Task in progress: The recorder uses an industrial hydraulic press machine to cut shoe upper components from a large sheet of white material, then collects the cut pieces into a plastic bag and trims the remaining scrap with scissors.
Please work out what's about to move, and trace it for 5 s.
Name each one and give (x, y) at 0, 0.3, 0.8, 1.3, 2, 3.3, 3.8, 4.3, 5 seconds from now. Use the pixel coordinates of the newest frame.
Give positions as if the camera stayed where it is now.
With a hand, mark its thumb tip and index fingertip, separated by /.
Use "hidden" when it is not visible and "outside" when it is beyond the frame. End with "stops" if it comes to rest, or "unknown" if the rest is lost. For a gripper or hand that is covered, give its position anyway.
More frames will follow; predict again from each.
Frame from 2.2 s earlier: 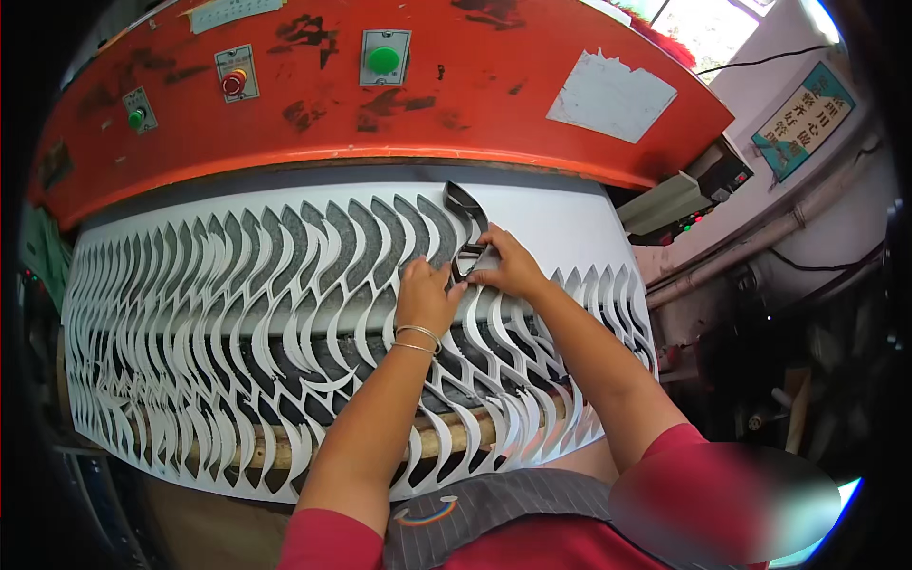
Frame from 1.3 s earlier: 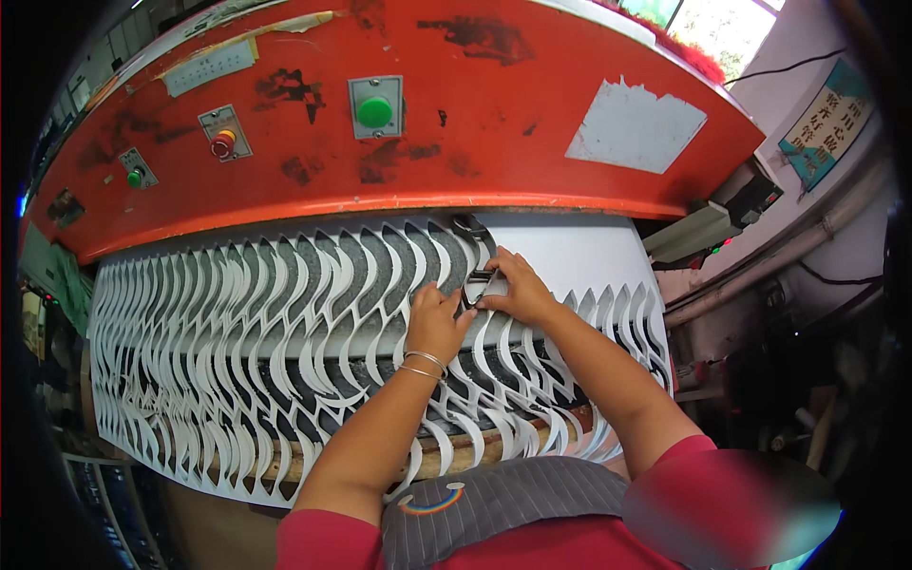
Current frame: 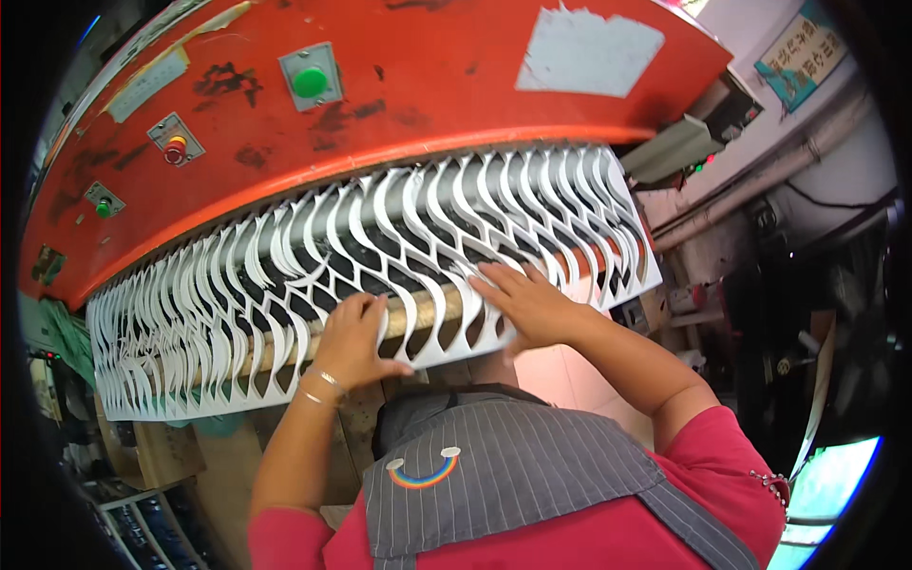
curved black metal cutting die: hidden hidden (415, 142) (415, 142) (423, 139) (537, 287) (414, 225) (407, 224) outside
large white sheet with cut-outs: (349, 278) (364, 259) (363, 255) (360, 239) (332, 252) stops
sliding cutting table with wooden edge: (356, 282) (378, 278) (387, 280) (378, 261) (320, 279) stops
stack of curved white cut pieces: hidden hidden hidden hidden hidden hidden (381, 214) (408, 294) (299, 264)
left hand: (402, 368)/(381, 299) (414, 358)/(400, 306) (412, 351)/(403, 308) (403, 337)/(399, 289) (426, 212)/(404, 177) (553, 331)/(532, 280) (484, 182)/(463, 184) (469, 231)/(464, 227) (284, 246)/(250, 202)
right hand: (509, 354)/(476, 277) (502, 330)/(481, 282) (550, 315)/(499, 258) (541, 310)/(496, 269) (432, 159)/(430, 151) (523, 315)/(496, 287) (512, 232)/(487, 190) (522, 179)/(506, 170) outside

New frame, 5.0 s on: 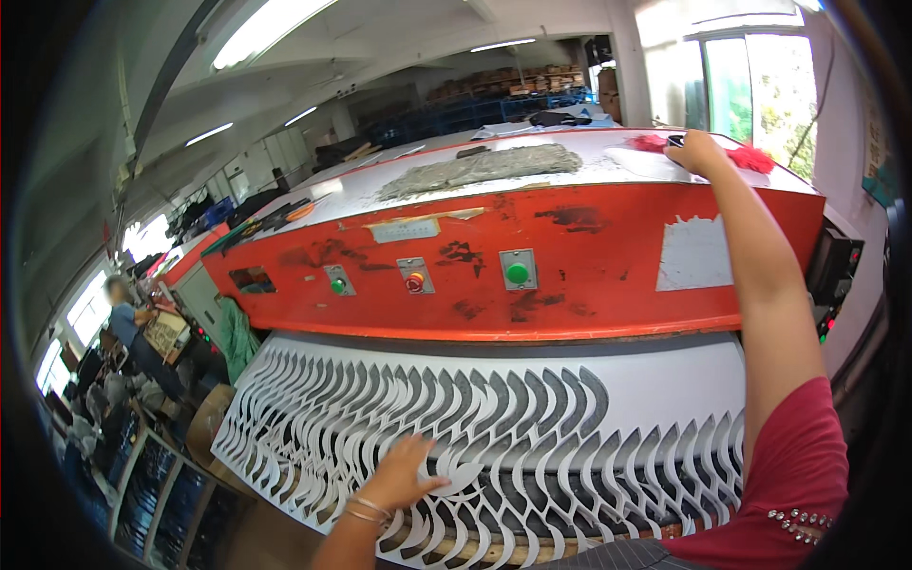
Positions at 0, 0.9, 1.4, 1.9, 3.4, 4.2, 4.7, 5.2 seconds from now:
curved black metal cutting die: (675, 141) (689, 149) (659, 120) (790, 228) (607, 383) (615, 388) stops
large white sheet with cut-outs: (477, 442) (477, 442) (477, 442) (477, 442) (477, 442) (477, 442) (477, 442) (514, 467)
sliding cutting table with wooden edge: (477, 492) (477, 492) (477, 492) (477, 492) (477, 492) (477, 492) (477, 492) (526, 476)
stack of curved white cut pieces: (453, 477) hidden hidden hidden (433, 439) stops
left hand: (449, 481)/(433, 438) (673, 162)/(645, 151) (684, 171)/(657, 156) (658, 269)/(657, 253) (603, 424)/(592, 405) (432, 343)/(423, 330) (313, 313)/(298, 296) (552, 536)/(543, 493)
right hand: (668, 155)/(688, 153) (685, 156)/(699, 153) (655, 151)/(664, 142) (780, 221)/(774, 207) (609, 420)/(613, 373) (587, 405)/(595, 359) (488, 305)/(510, 290) (644, 536)/(632, 480)

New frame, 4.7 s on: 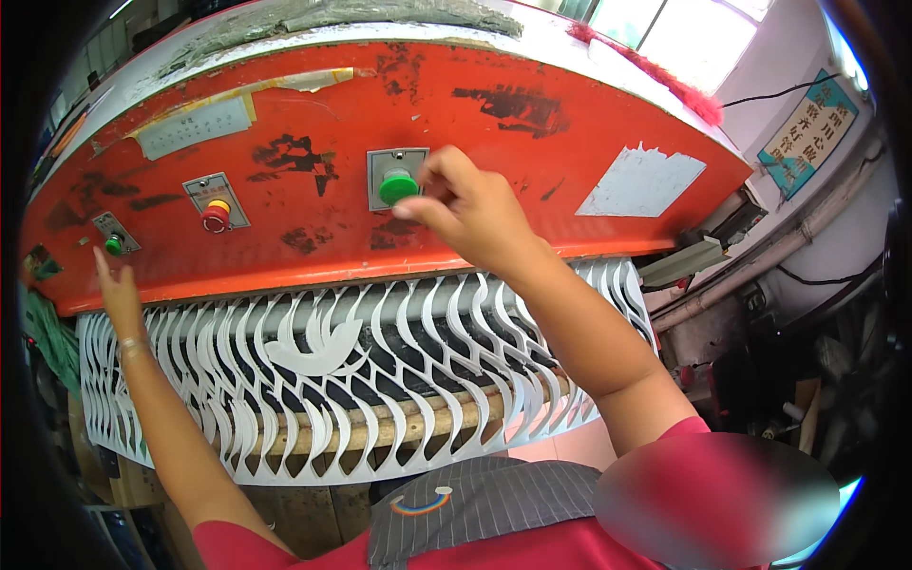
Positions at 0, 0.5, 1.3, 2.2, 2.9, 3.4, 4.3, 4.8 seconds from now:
curved black metal cutting die: (521, 278) (521, 278) (521, 278) (613, 331) (631, 377) (649, 304) (550, 270) (551, 270)
large white sheet with cut-outs: (356, 370) (386, 358) (385, 336) (394, 358) stops
sliding cutting table with wooden edge: (363, 382) (398, 366) (396, 361) (407, 393) stops
stack of curved white cut pieces: hidden hidden hidden hidden (561, 377) (428, 407) (393, 421) (393, 421)
left hand: (131, 264)/(108, 245) (522, 461)/(496, 421) (540, 444)/(515, 435) (631, 369)/(609, 333) (654, 413)/(641, 393) (541, 404)/(525, 403) (555, 316)/(540, 297) (554, 315)/(539, 296)
right hand: (407, 205)/(437, 178) (600, 435)/(576, 384) (620, 409)/(593, 378) (647, 346)/(632, 313) (647, 405)/(622, 390) (660, 316)/(634, 328) (561, 305)/(553, 250) (559, 305)/(552, 248)

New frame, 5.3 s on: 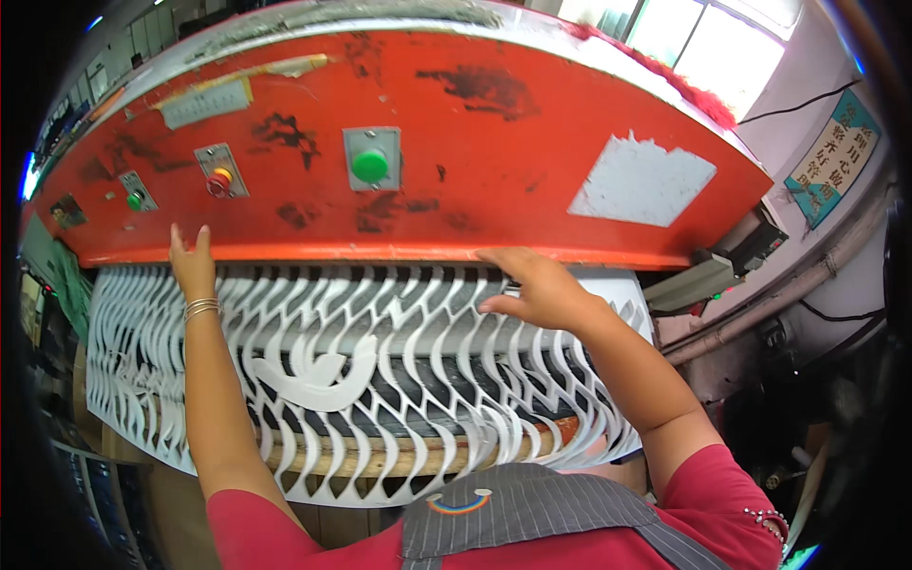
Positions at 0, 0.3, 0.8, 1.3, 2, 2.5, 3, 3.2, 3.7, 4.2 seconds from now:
curved black metal cutting die: (510, 286) (510, 286) (510, 286) (510, 286) (517, 259) (605, 264) (617, 361) (608, 371) (578, 322) (620, 257)
large white sheet with cut-outs: (363, 363) (363, 363) (377, 385) (390, 373) (418, 334) stops
sliding cutting table with wooden edge: (378, 392) (378, 392) (385, 387) (394, 386) (413, 379) stops
stack of curved white cut pieces: hidden hidden hidden hidden hidden hidden hidden hidden (539, 321) (308, 337)
left hand: (202, 225)/(175, 223) (128, 238)/(103, 239) (425, 468)/(415, 449) (464, 468)/(448, 466) (504, 342)/(493, 311) (527, 352)/(515, 308) (628, 402)/(618, 369) (623, 410)/(613, 380) (596, 339)/(574, 340) (336, 339)/(318, 343)
right hand: (485, 309)/(481, 250) (335, 242)/(373, 203) (548, 481)/(541, 418) (548, 480)/(550, 438) (523, 288)/(519, 282) (620, 292)/(618, 261) (618, 388)/(600, 363) (603, 391)/(591, 364) (602, 354)/(572, 321) (626, 265)/(614, 261)

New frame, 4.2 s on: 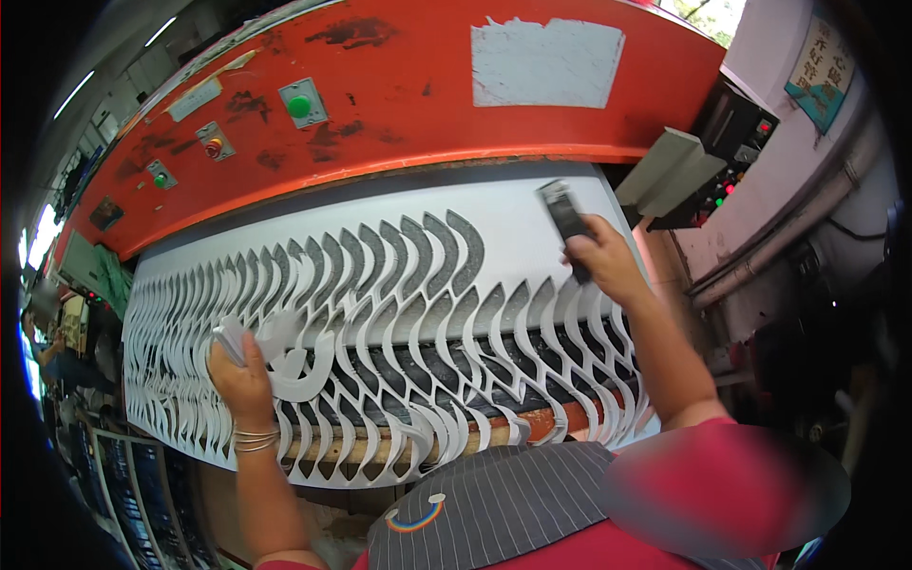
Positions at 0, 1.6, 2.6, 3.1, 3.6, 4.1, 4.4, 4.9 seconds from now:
curved black metal cutting die: (567, 228) (493, 259) (493, 259) (493, 259) (493, 259) (509, 247) (594, 315) (610, 396)
large white sheet with cut-outs: (378, 328) (378, 328) (373, 393) (399, 379) (395, 349) (390, 335) stops
stack of curved white cut pieces: (254, 339) (283, 373) stops
left hand: (256, 341)/(250, 345) (314, 259)/(293, 237) (415, 445)/(413, 428) (509, 454)/(487, 439) (510, 375)/(489, 357) (491, 333)/(468, 300) (596, 363)/(583, 319) (615, 443)/(612, 401)
right hand: (572, 239)/(564, 233) (484, 305)/(481, 236) (525, 482)/(503, 424) (536, 457)/(526, 436) (548, 336)/(532, 317) (526, 280)/(509, 256) (614, 335)/(602, 278) (596, 424)/(578, 396)

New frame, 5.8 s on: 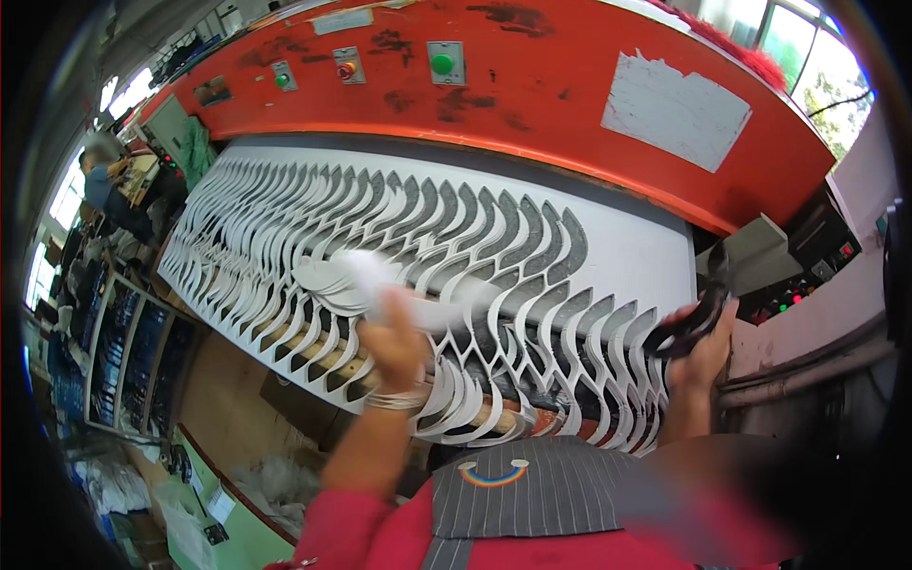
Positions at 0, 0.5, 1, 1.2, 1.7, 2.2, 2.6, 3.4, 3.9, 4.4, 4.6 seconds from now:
curved black metal cutting die: (698, 311) (590, 235) (589, 233) (589, 234) (585, 254) (585, 254) (585, 254) (585, 254) (581, 234) (645, 317) (634, 342)
large white sheet with cut-outs: (420, 285) (420, 285) (420, 285) (420, 285) (420, 285) (420, 285) (404, 322) (443, 309) (476, 265) stops
sliding cutting table with wooden edge: (442, 349) (442, 349) (442, 349) (442, 349) (442, 349) (442, 349) (390, 325) (442, 345) (460, 307) stops
stack of curved white cut pieces: (399, 292) (316, 256) stops
left hand: (400, 300)/(416, 303) (543, 273)/(529, 235) (577, 278)/(570, 252) (577, 279)/(571, 253) (404, 151)/(390, 135) (217, 142)/(205, 136) (349, 287)/(353, 270) (507, 416)/(488, 409) (565, 306)/(554, 273) (648, 361)/(644, 311) (653, 391)/(651, 350)
right hand: (719, 303)/(685, 302) (611, 253)/(593, 246) (588, 275)/(598, 216) unknown

